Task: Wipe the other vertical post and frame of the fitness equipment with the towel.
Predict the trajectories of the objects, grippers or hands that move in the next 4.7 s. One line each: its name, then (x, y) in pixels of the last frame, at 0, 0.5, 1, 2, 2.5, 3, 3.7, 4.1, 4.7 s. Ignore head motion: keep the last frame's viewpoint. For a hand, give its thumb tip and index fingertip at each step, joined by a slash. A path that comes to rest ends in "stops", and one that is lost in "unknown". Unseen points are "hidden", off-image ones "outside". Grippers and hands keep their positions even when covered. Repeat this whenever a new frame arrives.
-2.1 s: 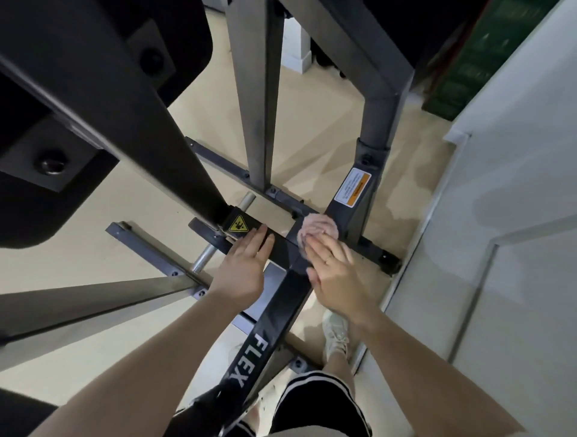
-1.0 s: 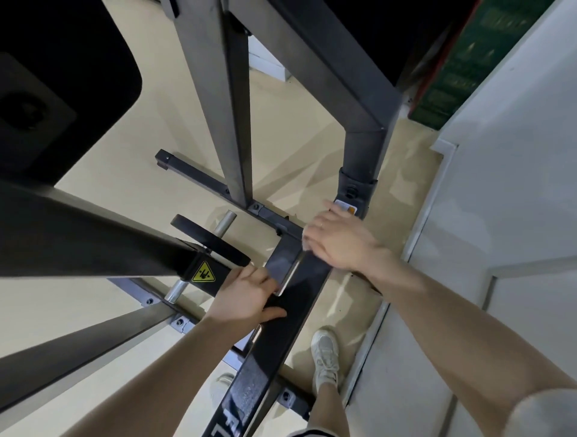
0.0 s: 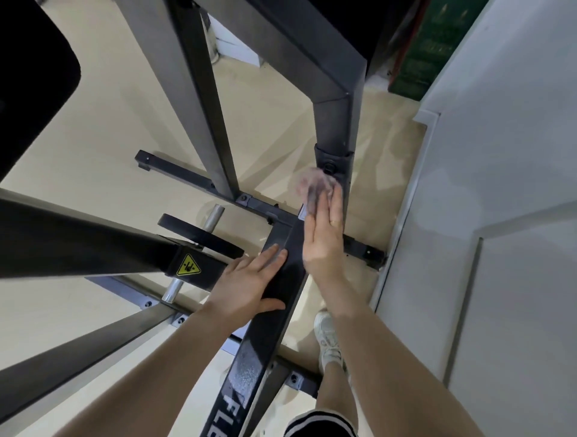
small pink towel: (315, 187) (339, 199) (349, 212) (303, 253) (288, 295) (271, 372) (255, 389) outside outside
left hand: (287, 298)/(287, 242) (282, 313)/(287, 246) (283, 314)/(289, 246) (263, 355)/(275, 280) (260, 363)/(277, 282) (259, 358)/(273, 278) (242, 396)/(263, 332) outside outside
right hand: (308, 212)/(325, 187) (316, 228)/(319, 216) (336, 210)/(352, 220) (279, 275)/(305, 249) (271, 316)/(294, 288) (261, 397)/(258, 370) (252, 411)/(245, 389) outside outside

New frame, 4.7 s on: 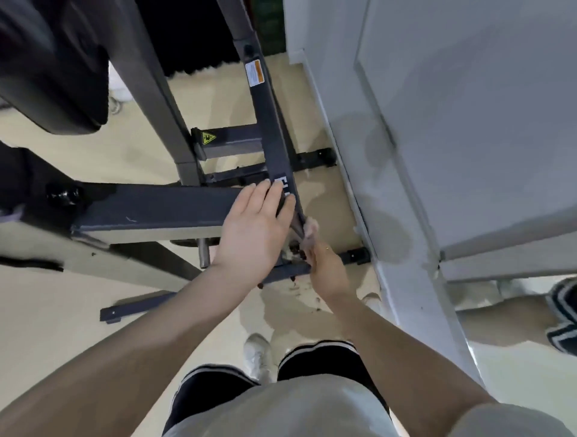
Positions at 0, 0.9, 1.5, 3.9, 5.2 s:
small pink towel: (309, 234) (327, 263) (337, 258) (323, 263) (187, 345)
left hand: (280, 232)/(286, 200) (307, 282)/(310, 277) (312, 275)/(314, 262) (299, 277)/(302, 264) (118, 325)/(142, 330)
right hand: (314, 257)/(309, 233) (330, 268)/(326, 265) (346, 265)/(341, 252) (321, 263)/(320, 257) (147, 304)/(156, 318)

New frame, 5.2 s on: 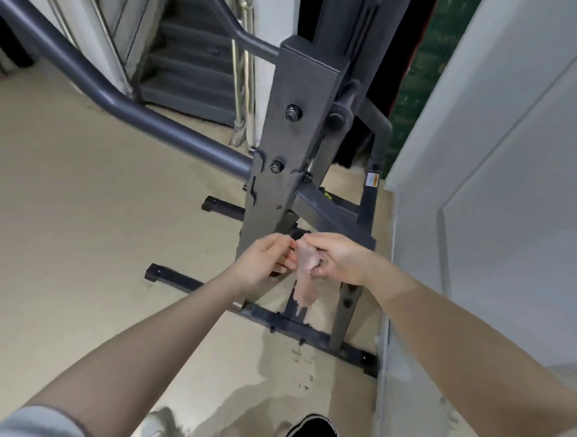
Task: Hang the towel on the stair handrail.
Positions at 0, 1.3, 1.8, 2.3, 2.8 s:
small pink towel: (306, 271) outside outside (53, 19) (153, 5)
left hand: (289, 239)/(297, 247) outside outside (53, 5)/(56, 2) outside
right hand: (303, 239)/(293, 252) outside outside (63, 12)/(75, 9) outside

